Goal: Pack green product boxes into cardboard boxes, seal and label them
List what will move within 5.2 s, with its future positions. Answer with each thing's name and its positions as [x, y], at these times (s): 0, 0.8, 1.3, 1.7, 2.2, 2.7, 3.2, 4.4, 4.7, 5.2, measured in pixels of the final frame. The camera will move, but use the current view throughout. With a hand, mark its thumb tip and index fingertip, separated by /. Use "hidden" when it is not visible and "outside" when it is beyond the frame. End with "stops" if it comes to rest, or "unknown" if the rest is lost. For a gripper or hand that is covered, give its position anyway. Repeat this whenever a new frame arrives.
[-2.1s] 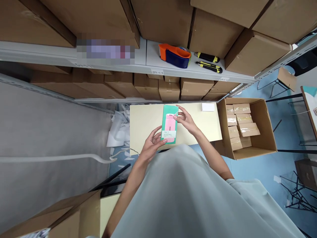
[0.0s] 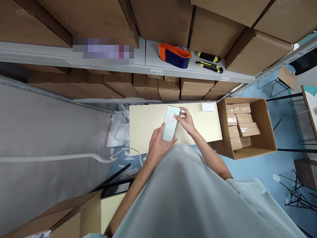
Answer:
green product box with pink mouse picture: [171, 124] [171, 125] [170, 125] [170, 126] [168, 125] [166, 126] [161, 129] [141, 127] [137, 120] [135, 116]
left hand: [174, 138]/[163, 122] [167, 139]/[163, 125] [173, 138]/[164, 126] [171, 138]/[163, 126] [167, 139]/[162, 127] [162, 140]/[162, 129] [150, 136]/[158, 132] [137, 139]/[132, 128] [137, 129]/[130, 125] [136, 124]/[127, 122]
right hand: [173, 115]/[178, 108] [174, 116]/[176, 107] [173, 117]/[178, 111] [170, 120]/[176, 112] [171, 118]/[175, 108] [169, 116]/[171, 109] [166, 116]/[168, 113] [134, 126]/[140, 115] [133, 122]/[140, 113] [143, 131]/[148, 122]

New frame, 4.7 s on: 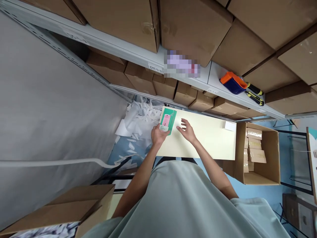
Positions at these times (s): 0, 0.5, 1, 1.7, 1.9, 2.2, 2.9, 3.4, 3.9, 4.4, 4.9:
small brown cardboard box with white label: hidden hidden outside outside outside outside hidden hidden outside [201, 155] [204, 142]
left hand: [169, 131]/[163, 125] [171, 127]/[163, 122] [155, 170]/[154, 167] outside outside outside outside outside outside [179, 168]/[175, 164] [185, 140]/[184, 135]
right hand: [175, 127]/[180, 119] [183, 137]/[186, 129] [184, 156]/[180, 145] outside outside outside unknown

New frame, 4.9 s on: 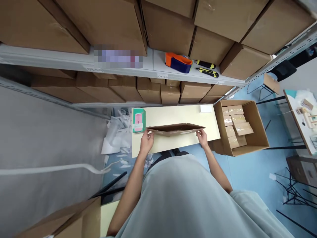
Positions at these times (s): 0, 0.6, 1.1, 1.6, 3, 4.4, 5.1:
small brown cardboard box with white label: [175, 129] [171, 127] [183, 120] [181, 120] [182, 119] [180, 117] [183, 117]
left hand: [153, 132]/[152, 127] [159, 129]/[151, 123] [161, 130]/[162, 127] [162, 127]/[159, 120] [168, 123]/[165, 111] [167, 117]/[163, 117] [170, 116]/[167, 117]
right hand: [197, 131]/[196, 130] [194, 127]/[194, 128] [200, 118]/[202, 123] [194, 120]/[195, 119] [193, 122]/[194, 112] [192, 115]/[191, 116] [195, 115]/[194, 117]

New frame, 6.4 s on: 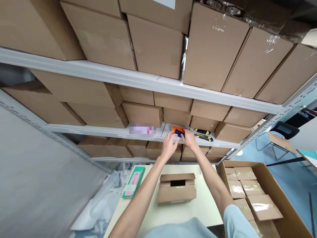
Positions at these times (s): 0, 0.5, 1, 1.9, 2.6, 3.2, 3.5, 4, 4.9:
orange and blue tape dispenser: [179, 132] [178, 132] [183, 173] [178, 195] [182, 199] [180, 209] [184, 216] [186, 180] [183, 175]
left hand: [177, 139]/[177, 136] [176, 146]/[177, 143] [177, 187]/[178, 185] [169, 186]/[169, 182] [168, 195]/[170, 195] [164, 205]/[165, 209] [162, 205]/[161, 212] [160, 186]/[157, 190] [161, 184]/[158, 189]
right hand: [182, 135]/[182, 131] [181, 140]/[181, 136] [180, 181]/[178, 177] [177, 209]/[177, 201] [186, 210]/[186, 208] [186, 216]/[187, 216] [187, 226]/[195, 224] [184, 186]/[193, 185] [178, 177]/[189, 180]

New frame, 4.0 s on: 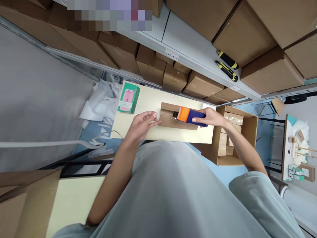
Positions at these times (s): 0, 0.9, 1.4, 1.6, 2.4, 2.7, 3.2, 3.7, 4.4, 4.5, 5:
small brown cardboard box with white label: [177, 117] [177, 117] [177, 117] [177, 117] [177, 117] [181, 119] [184, 122] [186, 121] stops
orange and blue tape dispenser: [191, 116] [187, 109] [186, 115] [184, 117] [184, 118] [184, 118] [186, 120] [218, 128] [215, 127] stops
left hand: [159, 114]/[155, 116] [159, 111]/[155, 114] [158, 113]/[154, 116] [158, 114]/[154, 116] [161, 114]/[156, 110] [175, 128]/[164, 108] [176, 130]/[172, 105] [175, 130]/[172, 105] [178, 128]/[172, 104] [178, 128]/[172, 104] [175, 132]/[177, 109]
right hand: [191, 122]/[198, 123] [183, 111]/[193, 116] [183, 119]/[192, 121] [179, 121]/[191, 122] [176, 123]/[190, 124] [176, 125]/[189, 125] [177, 126]/[188, 126] [213, 131]/[216, 134] [213, 130]/[214, 131] [214, 131]/[213, 131] [209, 131]/[212, 132]

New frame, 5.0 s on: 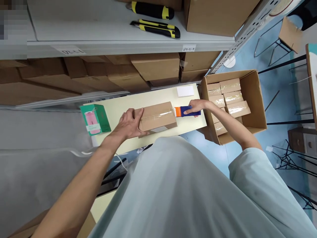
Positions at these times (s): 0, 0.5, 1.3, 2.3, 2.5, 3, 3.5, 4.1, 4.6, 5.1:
small brown cardboard box with white label: [157, 118] [152, 118] [152, 118] [152, 118] [152, 119] [138, 126] [138, 126] [136, 121] [146, 119] [147, 119]
orange and blue tape dispenser: [188, 111] [182, 114] [183, 111] [183, 113] [184, 114] [126, 71] [67, 8] [70, 10] stops
left hand: [149, 133]/[141, 109] [145, 132]/[140, 111] [148, 132]/[141, 113] [149, 133]/[142, 112] [153, 132]/[143, 111] [129, 91]/[132, 76] [67, 46]/[77, 46] [116, 126]/[118, 120] [140, 120]/[132, 120] [139, 120]/[134, 119]
right hand: [182, 118]/[191, 116] [176, 121]/[186, 117] [179, 118]/[188, 116] [179, 117]/[183, 117] [181, 116]/[186, 117] [141, 83]/[145, 75] [86, 22]/[89, 17] [158, 100]/[159, 91] [165, 117]/[169, 110] unknown

